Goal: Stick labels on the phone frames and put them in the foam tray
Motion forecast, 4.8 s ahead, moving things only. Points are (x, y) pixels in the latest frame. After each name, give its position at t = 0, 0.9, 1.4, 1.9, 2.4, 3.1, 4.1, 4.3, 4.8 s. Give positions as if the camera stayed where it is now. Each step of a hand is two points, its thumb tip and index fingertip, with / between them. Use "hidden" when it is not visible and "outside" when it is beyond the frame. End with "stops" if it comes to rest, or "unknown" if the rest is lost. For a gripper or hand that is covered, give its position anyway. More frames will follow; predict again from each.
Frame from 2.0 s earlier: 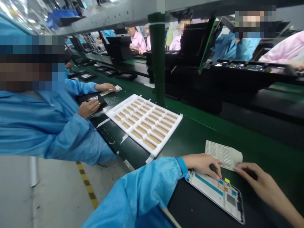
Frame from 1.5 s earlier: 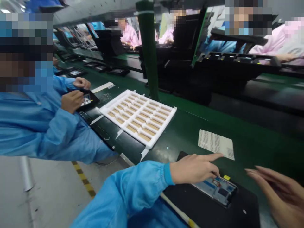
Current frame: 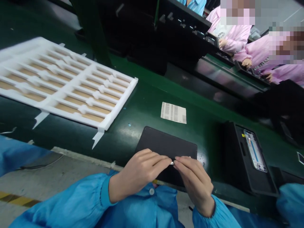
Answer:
phone frame with blue strips: (170, 163) (101, 119) (84, 82) (100, 84) (129, 81) hidden hidden hidden hidden
phone frame with blue strips: (255, 151) hidden hidden (252, 148) (285, 155) (178, 135) (166, 137) stops
black plastic tray: (254, 158) (254, 158) (254, 158) (254, 158) (254, 158) (270, 156) hidden hidden hidden
left hand: (164, 166)/(171, 162) (101, 112)/(108, 112) (82, 78)/(87, 79) (101, 77)/(98, 68) (242, 186)/(223, 143) (183, 126)/(182, 124) (175, 131)/(175, 128) (174, 131)/(175, 128) (175, 132)/(173, 131)

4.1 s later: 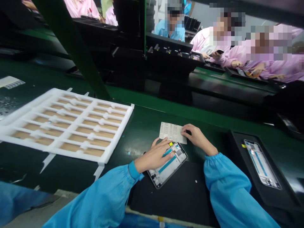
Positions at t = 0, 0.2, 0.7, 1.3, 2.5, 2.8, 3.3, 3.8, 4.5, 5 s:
phone frame with blue strips: (165, 165) (165, 165) (166, 165) (182, 177) (185, 179) (184, 178) (170, 166) (163, 157) (169, 180) (172, 188)
left hand: (175, 154)/(175, 149) (174, 154)/(175, 149) (175, 155)/(174, 153) (183, 179)/(186, 172) (183, 180)/(184, 180) (184, 182)/(185, 179) (173, 158)/(178, 158) (168, 146)/(172, 147) (174, 173)/(177, 172) (167, 184)/(176, 178)
right hand: (182, 132)/(182, 134) (183, 134)/(182, 135) (200, 124)/(195, 128) (200, 180)/(194, 167) (197, 181)/(197, 181) (198, 185)/(187, 179) (191, 147)/(188, 143) (180, 137)/(180, 139) (188, 177)/(191, 173) (195, 183)/(195, 181)

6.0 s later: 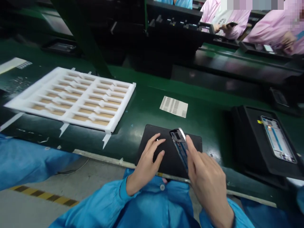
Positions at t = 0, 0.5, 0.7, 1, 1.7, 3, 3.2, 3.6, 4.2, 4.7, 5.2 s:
phone frame with blue strips: (182, 152) (181, 164) (180, 165) (175, 166) (179, 171) (171, 165) (175, 156) (176, 155) (173, 162) (171, 164) (171, 166)
small white strip: hidden hidden hidden (190, 151) (190, 151) (190, 151) (192, 150) (196, 148) (180, 161) (176, 162) hidden
left hand: (162, 150)/(165, 140) (168, 160)/(170, 159) (168, 161)/(171, 163) (166, 162)/(170, 162) (167, 164)/(172, 151) (160, 158)/(159, 151) (169, 153)/(172, 149) (174, 157)/(179, 153) (172, 165)/(176, 161) (170, 166)/(175, 162) (166, 167)/(173, 163)
right hand: (190, 154)/(183, 137) (189, 161)/(192, 143) (188, 164)/(192, 146) (182, 176)/(188, 159) (181, 178)/(193, 167) (200, 168)/(196, 151) (194, 150)/(190, 150) (198, 146)/(197, 150) (187, 160)/(184, 159) (183, 166)/(177, 164) (186, 163)/(182, 157)

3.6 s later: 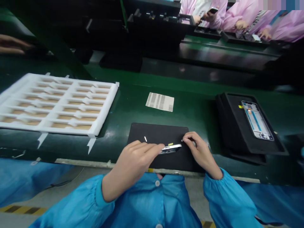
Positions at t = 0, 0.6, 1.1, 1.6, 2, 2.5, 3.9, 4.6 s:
phone frame with blue strips: (161, 150) (156, 157) (155, 159) (153, 161) (122, 173) (148, 147) (156, 144) (155, 146)
small white strip: (182, 141) (164, 155) (160, 157) hidden hidden hidden hidden hidden
small white strip: (146, 139) (146, 139) (146, 139) (146, 139) (156, 136) (174, 132) (164, 144) (164, 147)
left hand: (158, 153)/(163, 147) (155, 160)/(160, 155) (154, 162)/(160, 157) (149, 163)/(156, 159) (107, 178)/(118, 172) (141, 148)/(150, 145) (157, 148)/(159, 146) (153, 152)/(161, 149)
right hand: (185, 139)/(184, 142) (171, 153)/(167, 153) (167, 160)/(161, 159) (170, 156)/(164, 151) (145, 138)/(146, 140) (177, 129)/(175, 124) (172, 146)/(166, 145) (171, 151)/(165, 146)

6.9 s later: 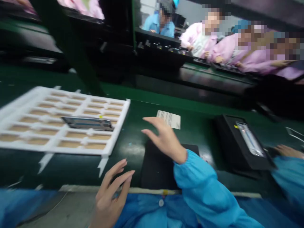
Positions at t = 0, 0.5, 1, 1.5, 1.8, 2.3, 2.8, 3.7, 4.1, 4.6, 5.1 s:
phone frame with blue strips: (249, 139) (250, 136) (189, 152) (172, 149) (170, 153) (165, 117) (167, 119) (200, 160) (204, 160) (201, 160) (199, 157)
black plastic tray: (247, 143) (247, 143) (247, 143) (219, 116) (158, 87) stops
left hand: (126, 176)/(134, 171) (177, 175)/(183, 171) (182, 150)/(176, 141) (173, 146)/(172, 142) (173, 152)/(172, 147) (167, 115)/(167, 114) (167, 118)/(167, 116) (189, 165)/(192, 156) (187, 162)/(191, 161) (192, 162)/(190, 161) (186, 161)/(192, 160)
right hand: (145, 129)/(143, 119) (249, 141)/(250, 140) (198, 163)/(193, 151) (214, 124)/(212, 116) (176, 108)/(172, 105) (178, 123)/(177, 125) (183, 119)/(183, 121) (197, 162)/(192, 151) (200, 161)/(198, 154) (203, 164)/(196, 161) (198, 157)/(195, 153)

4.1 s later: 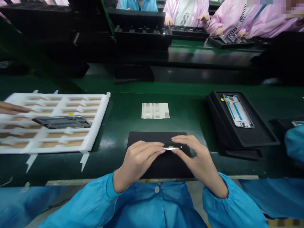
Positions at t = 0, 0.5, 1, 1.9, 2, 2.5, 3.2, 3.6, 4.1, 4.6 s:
phone frame with blue strips: (161, 149) (162, 149) (161, 148) (146, 135) (147, 135) (145, 134) (149, 145) (149, 147) (149, 148) (135, 148)
left hand: (160, 152)/(164, 150) (165, 150)/(165, 149) (156, 151)/(165, 149) (150, 126)/(154, 124) (149, 127)/(154, 125) (148, 125)/(154, 123) (149, 145)/(151, 144) (148, 147)/(151, 146) (147, 148)/(151, 148) (128, 147)/(137, 146)
right hand: (174, 149)/(171, 142) (179, 152)/(168, 149) (173, 144)/(168, 141) (151, 102)/(150, 104) (151, 103)/(150, 105) (154, 100)/(157, 99) (155, 141)/(154, 142) (154, 145)/(152, 146) (162, 154)/(148, 146) (180, 142)/(178, 136)

